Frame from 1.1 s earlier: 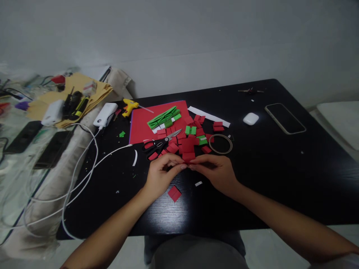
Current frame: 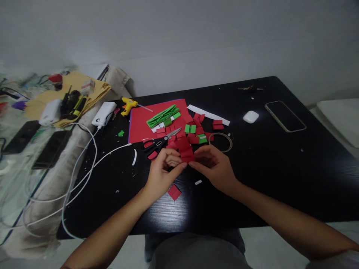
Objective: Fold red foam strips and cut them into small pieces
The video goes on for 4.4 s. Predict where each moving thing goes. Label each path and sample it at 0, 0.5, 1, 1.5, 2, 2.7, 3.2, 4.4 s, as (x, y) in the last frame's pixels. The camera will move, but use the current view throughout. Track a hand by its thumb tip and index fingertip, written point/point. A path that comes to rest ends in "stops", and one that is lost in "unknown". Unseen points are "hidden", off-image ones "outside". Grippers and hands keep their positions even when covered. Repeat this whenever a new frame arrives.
red foam strip: (186, 151) (186, 173) (189, 174) (189, 173) (188, 173) (188, 175) stops
left hand: (186, 165)/(179, 157) (183, 164)/(184, 156) (185, 166)/(187, 159) (183, 163)/(183, 157) (184, 164)/(184, 158) (184, 163)/(184, 161) (184, 163)/(185, 163) (185, 164)/(185, 165)
right hand: (189, 164)/(195, 156) (189, 166)/(189, 155) (188, 167)/(190, 159) (189, 163)/(188, 158) (189, 162)/(187, 160) (188, 164)/(187, 161) stops

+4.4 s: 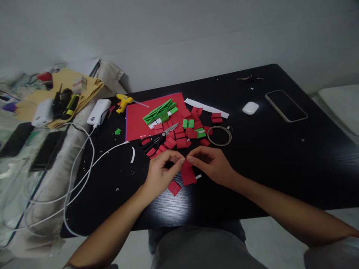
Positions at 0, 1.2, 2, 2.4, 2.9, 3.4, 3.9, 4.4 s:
red foam strip: (187, 172) (189, 174) (188, 174) (188, 175) (189, 174) (186, 167) (187, 160) (185, 161)
left hand: (183, 159)/(183, 161) (182, 159)/(183, 162) (182, 159)/(183, 164) (182, 159)/(181, 163) (181, 159)/(182, 164) (176, 153)/(176, 159) (185, 165)/(186, 148) (173, 150)/(175, 154)

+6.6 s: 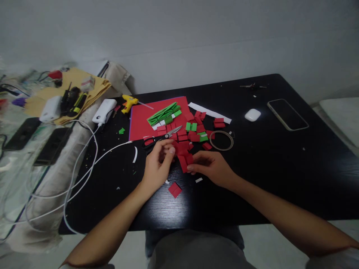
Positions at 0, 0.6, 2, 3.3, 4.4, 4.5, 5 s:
red foam strip: (183, 155) (187, 155) (188, 153) (190, 154) (190, 162) (190, 162) (189, 159)
left hand: (173, 149)/(173, 142) (186, 162)/(183, 156) (185, 159)/(183, 158) (183, 161)/(185, 158) (183, 162)/(185, 160) (182, 162)/(185, 162) (183, 162)/(186, 160)
right hand: (186, 169)/(188, 166) (188, 163)/(191, 157) (190, 160)/(193, 156) (192, 163)/(189, 154) (194, 161)/(191, 160) stops

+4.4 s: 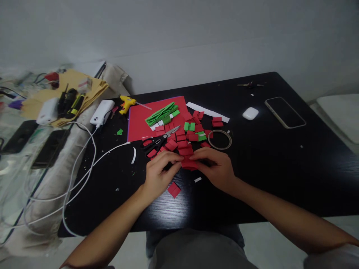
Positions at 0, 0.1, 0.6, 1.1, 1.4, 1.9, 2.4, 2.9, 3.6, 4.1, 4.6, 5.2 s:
red foam strip: (188, 161) (188, 162) (187, 159) (186, 162) (187, 163) (186, 162) (187, 158) (186, 157) (186, 159) (185, 157) (185, 156) (184, 153)
left hand: (181, 161)/(183, 160) (180, 161)/(183, 162) (182, 162)/(184, 159) (181, 161)/(183, 157) (178, 161)/(184, 162) (179, 164)/(188, 165) (185, 164)/(188, 160) (185, 163)/(188, 161) (185, 164)/(188, 162) (182, 161)/(185, 160) (183, 161)/(185, 159) (180, 156)/(182, 154)
right hand: (192, 161)/(189, 160) (193, 160)/(189, 161) (192, 160)/(189, 159) (191, 161)/(188, 158) (193, 160)/(189, 162) (188, 163)/(188, 159) (190, 164)/(188, 162) (189, 164)/(188, 159) (190, 162)/(188, 162) (191, 160)/(192, 156) (187, 165)/(187, 154) (188, 162)/(188, 150)

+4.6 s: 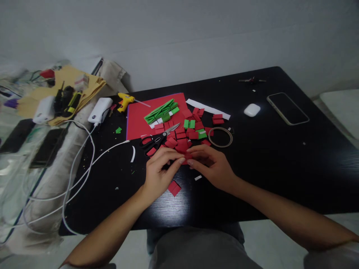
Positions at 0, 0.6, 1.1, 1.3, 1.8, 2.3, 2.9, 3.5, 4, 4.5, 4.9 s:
right hand: (187, 163)/(187, 152) (188, 161)/(188, 148) (188, 158)/(189, 153) (188, 157)/(190, 152) (188, 157)/(189, 153) (191, 153)/(190, 149) (186, 164)/(188, 152) stops

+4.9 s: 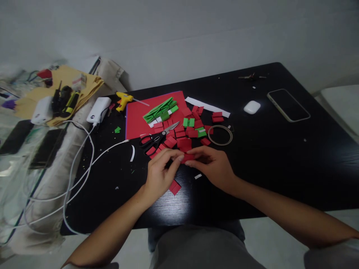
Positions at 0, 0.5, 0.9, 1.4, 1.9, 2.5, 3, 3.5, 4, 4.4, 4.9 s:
right hand: (185, 163)/(186, 154) (186, 159)/(186, 156) (189, 156)/(188, 157) (190, 156)/(189, 157) (189, 157)/(188, 158) (189, 161)/(190, 161) (191, 154)/(192, 153) (191, 156)/(191, 158) (189, 159)/(188, 160) (189, 159)/(189, 161) (189, 155)/(190, 157)

